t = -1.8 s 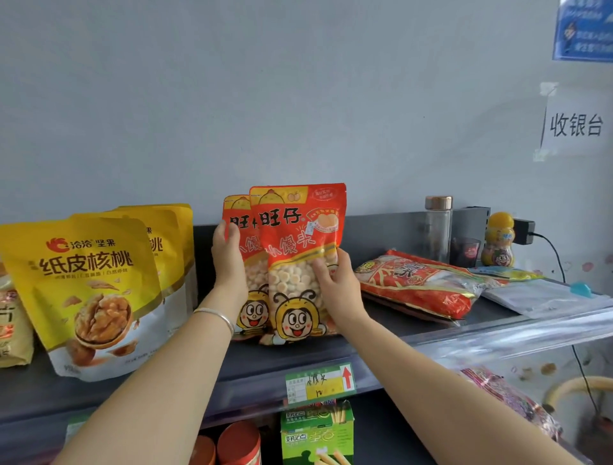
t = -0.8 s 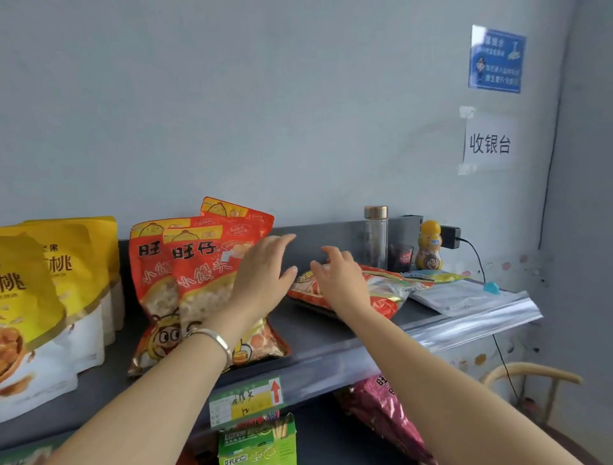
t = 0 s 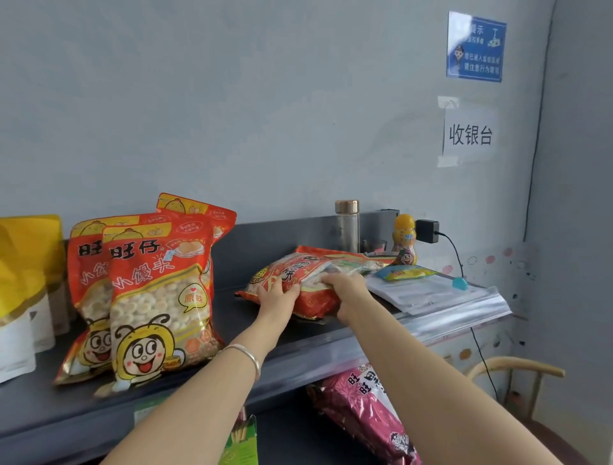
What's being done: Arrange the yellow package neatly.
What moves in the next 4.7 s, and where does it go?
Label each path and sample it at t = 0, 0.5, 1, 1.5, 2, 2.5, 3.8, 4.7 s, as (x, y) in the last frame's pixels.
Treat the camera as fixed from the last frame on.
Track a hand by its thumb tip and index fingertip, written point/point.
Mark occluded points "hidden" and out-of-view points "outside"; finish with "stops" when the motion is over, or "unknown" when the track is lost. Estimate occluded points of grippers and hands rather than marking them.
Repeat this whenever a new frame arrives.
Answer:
red Want Want snow cracker bag: (311, 278) (305, 210) outside outside hidden hidden hidden hidden
left hand: (298, 280)/(281, 271) (262, 185)/(213, 179) outside unknown
right hand: (313, 274)/(335, 276) (344, 225)/(340, 225) (44, 148)/(80, 149) outside unknown

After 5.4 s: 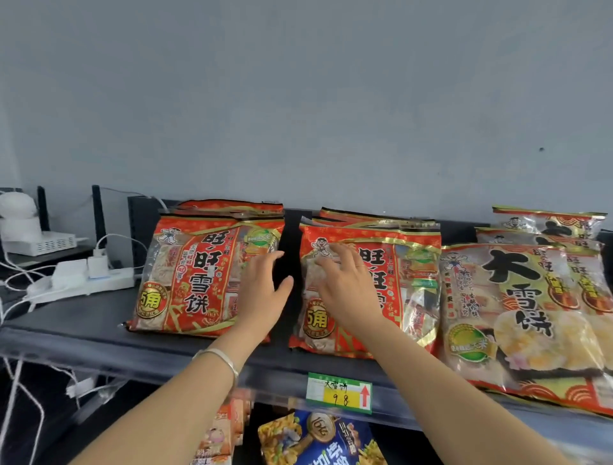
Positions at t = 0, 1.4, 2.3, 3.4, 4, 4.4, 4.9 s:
red Want Want snow cracker bag: (374, 290) (374, 290) (374, 290) (374, 290) (364, 297) (360, 300) (370, 301)
red Want Want snow cracker bag: (206, 275) (206, 275) (215, 289) (204, 282) stops
red Want Want snow cracker bag: (222, 214) (232, 221) (220, 218) (237, 220) stops
red Want Want snow cracker bag: (230, 205) (229, 205) (243, 208) stops
left hand: (290, 272)/(280, 248) (199, 197)/(207, 209) (192, 240)/(193, 236) (280, 224)/(282, 206) (337, 246)/(317, 244) (337, 248)/(321, 246) (339, 249)/(313, 245)
right hand: (320, 276)/(317, 257) (253, 201)/(252, 201) (217, 223)/(225, 224) (309, 215)/(314, 206) (399, 236)/(416, 222) (389, 247)/(411, 236) (395, 246)/(415, 230)

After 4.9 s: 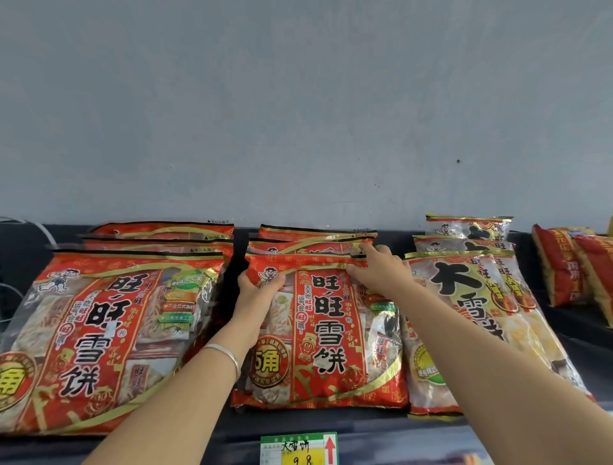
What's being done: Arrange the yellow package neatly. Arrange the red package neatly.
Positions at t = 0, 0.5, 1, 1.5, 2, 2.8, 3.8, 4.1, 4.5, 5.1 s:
clear and gold big snow cracker bag: (469, 321) (469, 321) (487, 338) (468, 337) (465, 328) (465, 328) (491, 330) (524, 328) (513, 328) (558, 312)
clear and gold big snow cracker bag: (527, 312) (527, 312) (530, 324) (526, 323) (526, 323) (526, 323) (535, 311) (547, 297) (502, 235) (502, 235)
clear and gold big snow cracker bag: (463, 244) (463, 244) (463, 244) (464, 245) (467, 249) (493, 260) (489, 223) stops
clear and gold big snow cracker bag: (469, 226) (469, 226) (469, 226) (469, 226) (469, 226) (492, 221) stops
left hand: (285, 272)/(254, 269) (333, 268)/(315, 234) (483, 296)/(454, 257) (475, 255)/(457, 241) (458, 236)/(449, 226) (476, 232)/(457, 213) (517, 272)/(493, 237) (561, 289)/(546, 252) (489, 285)/(458, 261) (549, 301)/(492, 273)
right hand: (343, 263)/(361, 243) (401, 265)/(413, 238) (516, 274)/(524, 264) (522, 270)/(516, 271) (495, 252)/(488, 262) (532, 234)/(539, 222) (521, 269)/(521, 262) (549, 260)/(541, 253) (553, 271)/(541, 277) (583, 276)/(584, 271)

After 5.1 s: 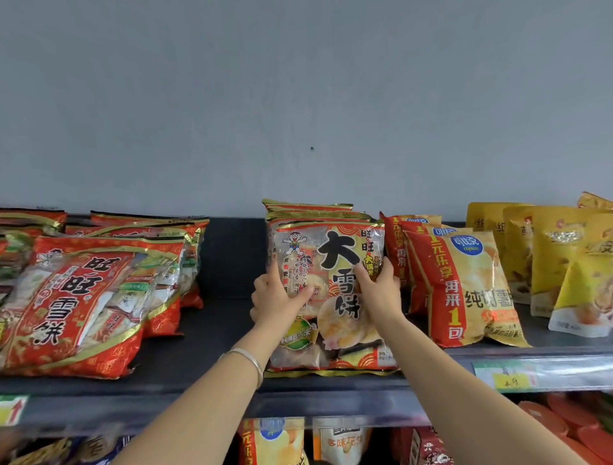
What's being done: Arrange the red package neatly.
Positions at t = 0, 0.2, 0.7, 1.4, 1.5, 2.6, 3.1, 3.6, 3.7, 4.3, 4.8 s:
red Want Want snow cracker bag: (84, 305) (84, 305) (84, 305) (84, 305) (84, 305) (84, 305) (84, 305) (84, 307) (81, 311) (126, 319) (130, 317)
red Want Want snow cracker bag: (134, 232) (134, 232) (134, 232) (134, 232) (134, 232) (134, 232) (134, 232) (109, 230) (111, 231) (129, 238) (136, 239)
red Want Want snow cracker bag: (148, 220) (148, 220) (148, 220) (148, 220) (148, 220) (148, 220) (148, 220) (148, 220) (133, 219) (145, 222) (148, 222)
clear and gold big snow cracker bag: (329, 295) (327, 296) (314, 298) (315, 301) (314, 300) (312, 277) stops
clear and gold big snow cracker bag: (308, 208) (308, 208) (308, 208) (308, 208) (308, 208) (293, 215) (288, 210) stops
clear and gold big snow cracker bag: (306, 203) (306, 203) (306, 203) (306, 203) (306, 203) (285, 207) (322, 206) stops
left hand: (314, 284)/(277, 257) (311, 281)/(288, 269) (297, 276)/(268, 262) (301, 255)/(299, 238) (294, 240)/(291, 222) (271, 209)/(270, 211) (248, 204)/(239, 201) (80, 234)/(62, 220) (70, 243)/(46, 224) (97, 259)/(98, 263) (93, 228)/(108, 241)
right hand: (355, 260)/(382, 256) (348, 264)/(369, 267) (336, 267)/(356, 267) (346, 255)/(357, 236) (343, 236)/(352, 218) (307, 207)/(308, 210) (269, 194)/(263, 190) (120, 227)/(137, 215) (112, 235)/(132, 221) (149, 231)/(154, 231) (165, 220)/(165, 222)

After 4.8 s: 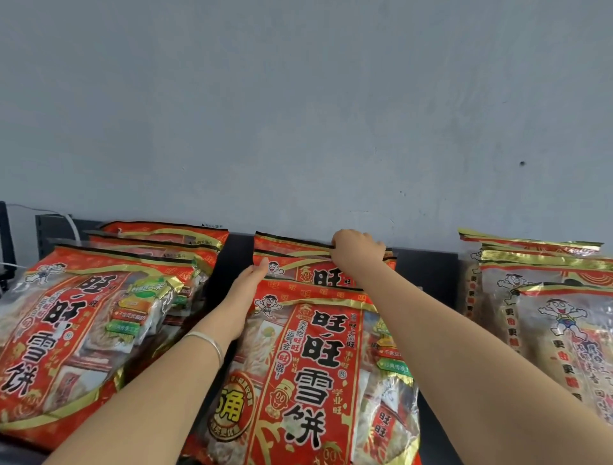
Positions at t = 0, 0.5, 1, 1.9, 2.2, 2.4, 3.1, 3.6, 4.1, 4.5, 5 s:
red Want Want snow cracker bag: (316, 379) (317, 378) (318, 378) (345, 379) (345, 379) (344, 378) (340, 382) (348, 388) (354, 393) (353, 394) (349, 384)
red Want Want snow cracker bag: (306, 270) (320, 272) (321, 268) (319, 264) (315, 264) (324, 265) (315, 264) (309, 267) (313, 267) (332, 270) (332, 270)
red Want Want snow cracker bag: (297, 245) (310, 247) (309, 245) (324, 248) stops
left hand: (272, 257)/(279, 271) (286, 258)/(284, 269) (273, 259)/(258, 259) (299, 310)/(269, 311) (298, 307)/(263, 300) (304, 306)/(282, 311) (263, 257)/(279, 279) (271, 251)/(304, 276) (276, 265)/(291, 276) (296, 271)/(289, 277) (280, 262)/(280, 267)
right hand: (342, 250)/(338, 252) (363, 243)/(357, 242) (338, 229)/(341, 226) (342, 269)/(350, 270) (345, 263)/(348, 255) (362, 267)/(374, 269) (348, 257)/(358, 261) (326, 252)/(337, 260) (339, 257)/(356, 259) (376, 274)/(385, 274) (372, 263)/(380, 266)

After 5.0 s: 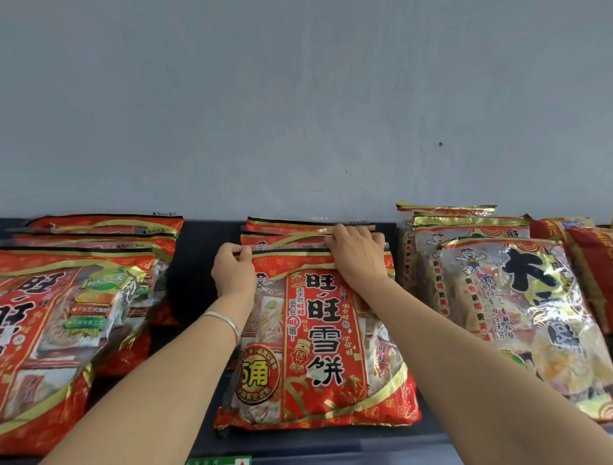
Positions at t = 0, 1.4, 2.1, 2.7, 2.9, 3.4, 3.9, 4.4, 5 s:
red Want Want snow cracker bag: (318, 337) (249, 300) stops
red Want Want snow cracker bag: (48, 340) (48, 340) (48, 340) (36, 347) (47, 349) (84, 348) (33, 348) (33, 348) hidden
red Want Want snow cracker bag: (94, 242) (94, 242) (94, 242) (69, 238) (67, 236) (48, 237) (48, 235) (65, 247) hidden
red Want Want snow cracker bag: (105, 225) (136, 226) (171, 226) (149, 220) (149, 220) (149, 220) (149, 220) (149, 220) hidden
left hand: (243, 242)/(243, 247) (71, 223)/(82, 213) (106, 214)/(109, 219) (19, 242)/(0, 226) (15, 263)/(32, 276) (21, 266)/(36, 282) (59, 238)/(73, 234) (273, 285)/(278, 281) (537, 321)/(537, 310)
right hand: (328, 235)/(334, 238) (134, 212)/(136, 200) (171, 216)/(170, 221) (123, 225)/(128, 230) (132, 220)/(134, 224) (112, 222)/(128, 218) (114, 219)/(136, 215) (302, 265)/(314, 264) (553, 319)/(548, 309)

